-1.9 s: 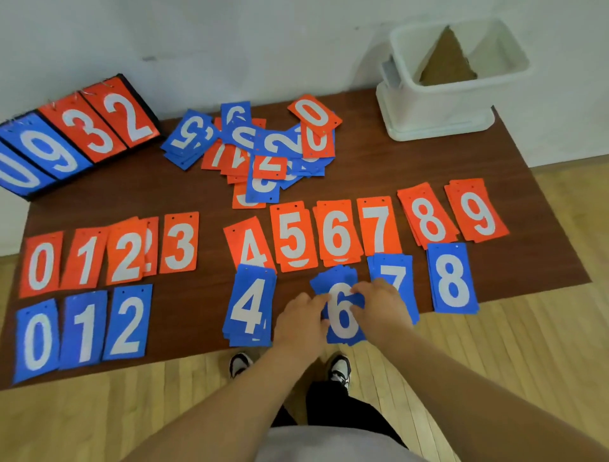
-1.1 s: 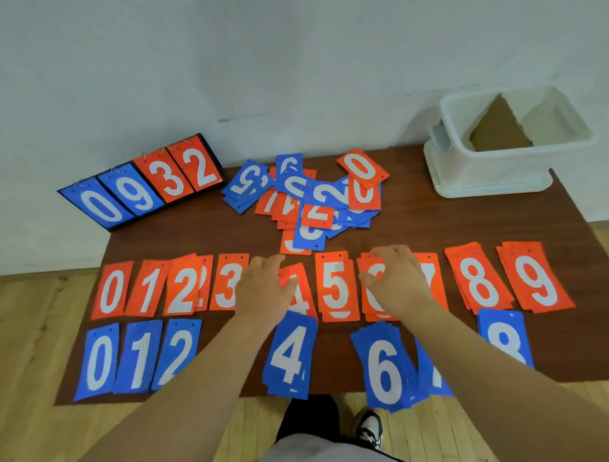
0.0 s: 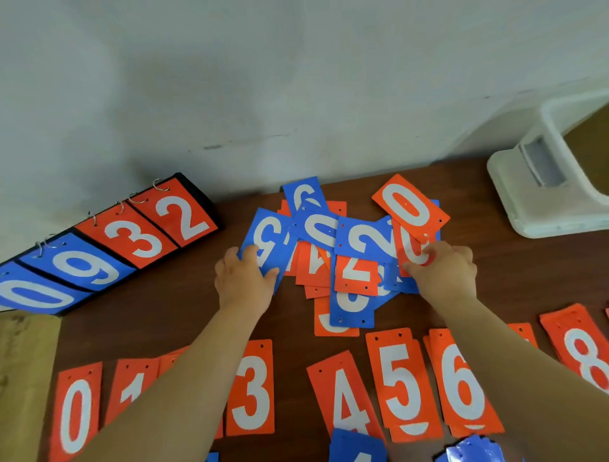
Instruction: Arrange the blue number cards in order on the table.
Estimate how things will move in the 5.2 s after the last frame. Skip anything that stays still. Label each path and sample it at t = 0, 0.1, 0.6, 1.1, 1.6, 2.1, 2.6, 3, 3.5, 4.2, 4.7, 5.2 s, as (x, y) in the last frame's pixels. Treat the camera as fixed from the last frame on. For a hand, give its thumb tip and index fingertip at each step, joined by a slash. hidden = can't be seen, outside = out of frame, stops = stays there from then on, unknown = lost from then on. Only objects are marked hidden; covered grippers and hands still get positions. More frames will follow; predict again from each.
blue 5 card: (265, 238) (266, 238) (251, 249) (327, 322) (532, 455) outside outside (191, 430) (227, 407) (234, 421) (357, 461) (405, 459)
red 0 card: (414, 248) (415, 247) (446, 266) (523, 325) outside outside outside outside (65, 417) (74, 408) stops
left hand: (274, 267)/(254, 247) (274, 266)/(251, 244) (260, 273)/(251, 257) (330, 366)/(327, 330) outside outside outside outside (34, 417)/(18, 383) outside/(152, 436) outside outside
right hand: (400, 263)/(425, 253) (398, 262)/(429, 251) (466, 278)/(470, 266) (544, 358)/(548, 341) outside outside outside outside outside/(210, 437) outside/(220, 459) outside outside

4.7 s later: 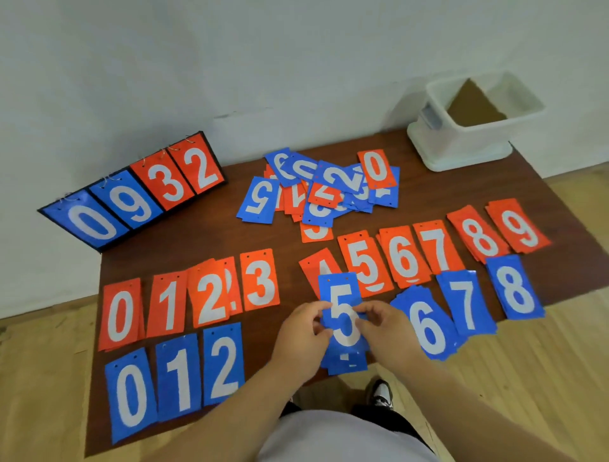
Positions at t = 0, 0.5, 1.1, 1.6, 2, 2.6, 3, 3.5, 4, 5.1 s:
blue 5 card: (343, 313) (383, 328) stops
red 0 card: (376, 169) (376, 169) (376, 169) (376, 169) (377, 169) (384, 171) (402, 178) (388, 171) (394, 202) (221, 307)
red 7 card: (324, 195) (324, 195) (324, 195) (324, 195) (329, 191) (321, 186) (305, 185) (324, 191) (413, 247) (317, 291)
left hand: (329, 327)/(330, 301) (358, 350)/(350, 319) (359, 303)/(341, 278) (326, 218)/(304, 199) (333, 202)/(315, 185) (319, 201)/(311, 194) (290, 198)/(275, 182) (299, 197)/(297, 185) (375, 234)/(386, 215) (207, 322)/(207, 301)
right hand: (354, 315)/(354, 310) (402, 331)/(395, 315) (402, 286)/(401, 261) (389, 205)/(395, 191) (372, 181)/(391, 174) (399, 179)/(401, 174) (414, 187)/(416, 179) (404, 183)/(408, 176) (418, 225)/(421, 214) (340, 266)/(330, 264)

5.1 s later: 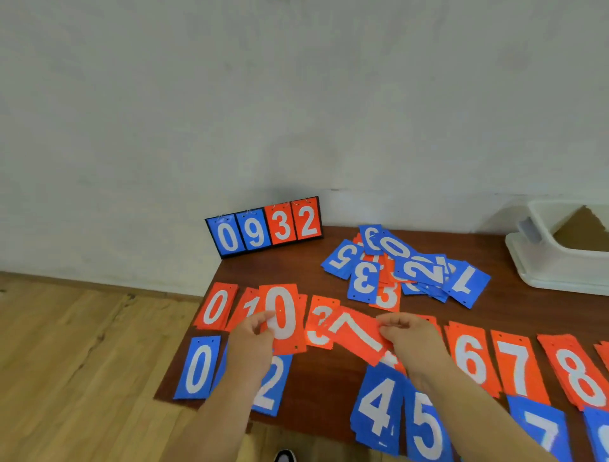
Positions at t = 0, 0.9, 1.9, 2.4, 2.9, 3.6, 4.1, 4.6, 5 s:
red 0 card: (282, 317) (216, 304) stops
red 7 card: (357, 333) (288, 313) (509, 353) (516, 356) (504, 362) stops
blue 3 card: (364, 280) (364, 280) (364, 280) (364, 280) (362, 276) (371, 280) (397, 284) (405, 312) (356, 308)
blue 1 card: (466, 282) (466, 282) (466, 282) (466, 282) (463, 276) (477, 277) (455, 305) (436, 383) (345, 331)
left hand: (269, 323)/(275, 307) (213, 309)/(213, 301) (375, 353)/(368, 327) (397, 338)/(383, 312) (377, 289)/(355, 273) (370, 279)/(371, 268) (413, 313)/(412, 281) (386, 338)/(403, 324) (318, 290)/(317, 282)
right hand: (384, 324)/(376, 318) (300, 323)/(297, 313) (534, 376)/(526, 357) (516, 355)/(520, 345) (447, 287)/(477, 293) (478, 289)/(481, 283) (458, 319)/(470, 303) (440, 324)/(435, 307) (354, 335)/(354, 305)

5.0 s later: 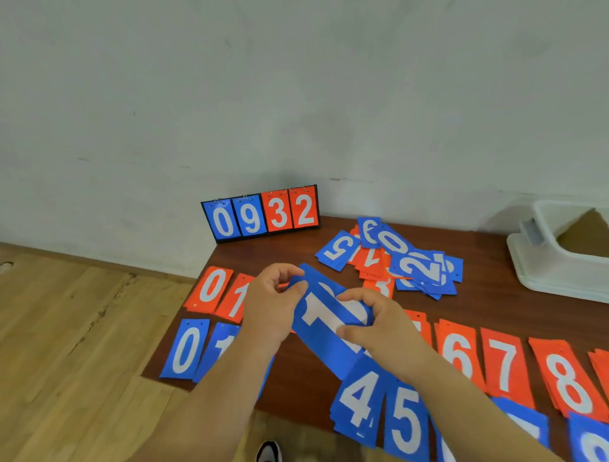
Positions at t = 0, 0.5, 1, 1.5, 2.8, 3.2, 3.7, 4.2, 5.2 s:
blue 3 card: (344, 300) (260, 295) (279, 327) (302, 380) (292, 379) stops
blue 1 card: (325, 324) (229, 298) (214, 345) (224, 359) (216, 352) stops
blue 5 card: (338, 249) (338, 249) (338, 249) (338, 249) (338, 249) (338, 249) (338, 249) (337, 258) (362, 286)
blue 2 card: (415, 268) (415, 268) (415, 268) (415, 268) (415, 268) (415, 268) (415, 267) (415, 277) (431, 256)
left hand: (304, 280)/(303, 272) (212, 303)/(211, 290) (191, 335)/(202, 326) (214, 356)/(222, 340) (357, 327)/(342, 295) (353, 303)/(336, 277) (341, 257)/(330, 241) (337, 259)/(330, 242) (345, 274)/(359, 263)
right hand: (337, 327)/(338, 298) (255, 300)/(251, 287) (280, 325)/(279, 320) (294, 385)/(308, 373) (481, 357)/(515, 322) (473, 322)/(494, 292) (428, 277)/(440, 261) (414, 274)/(419, 263) (438, 258)/(445, 252)

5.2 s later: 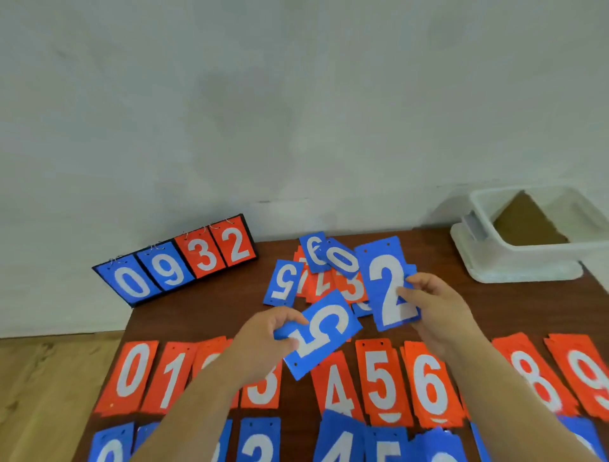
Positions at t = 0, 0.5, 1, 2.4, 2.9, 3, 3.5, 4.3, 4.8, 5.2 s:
blue 5 card: (318, 333) (379, 386) (264, 425) outside outside outside outside stops
blue 2 card: (387, 283) (438, 381) (397, 434) hidden outside stops
blue 0 card: hidden hidden hidden hidden hidden hidden (405, 309) (391, 295) (397, 294) (436, 290)
left hand: (294, 338)/(307, 324) (374, 445)/(374, 419) outside/(254, 455) outside/(168, 457) outside outside outside/(374, 448) (285, 307)/(268, 290) (287, 298)/(270, 281) (287, 291)/(280, 274)
right hand: (396, 292)/(403, 285) (465, 409)/(472, 404) (427, 454)/(426, 442) outside outside outside outside/(410, 455) (389, 306)/(396, 295) (394, 300)/(411, 294) (447, 298)/(454, 292)

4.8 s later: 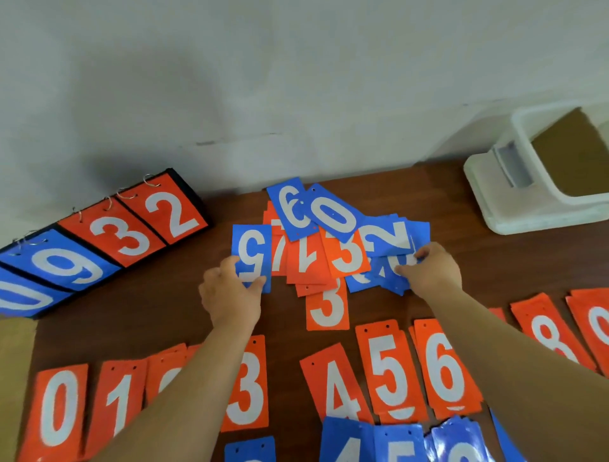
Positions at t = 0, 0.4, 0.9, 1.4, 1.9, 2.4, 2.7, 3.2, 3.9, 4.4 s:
blue 5 card: (251, 257) (255, 262) outside outside outside outside (558, 456) outside outside (485, 444)
blue 0 card: (403, 262) (467, 267) outside outside outside outside outside outside outside outside
left hand: (261, 278)/(234, 258) (261, 279)/(248, 255) outside outside outside outside outside outside outside outside
right hand: (396, 267)/(417, 258) (476, 274)/(485, 265) (517, 456)/(526, 450) outside outside outside outside outside outside outside

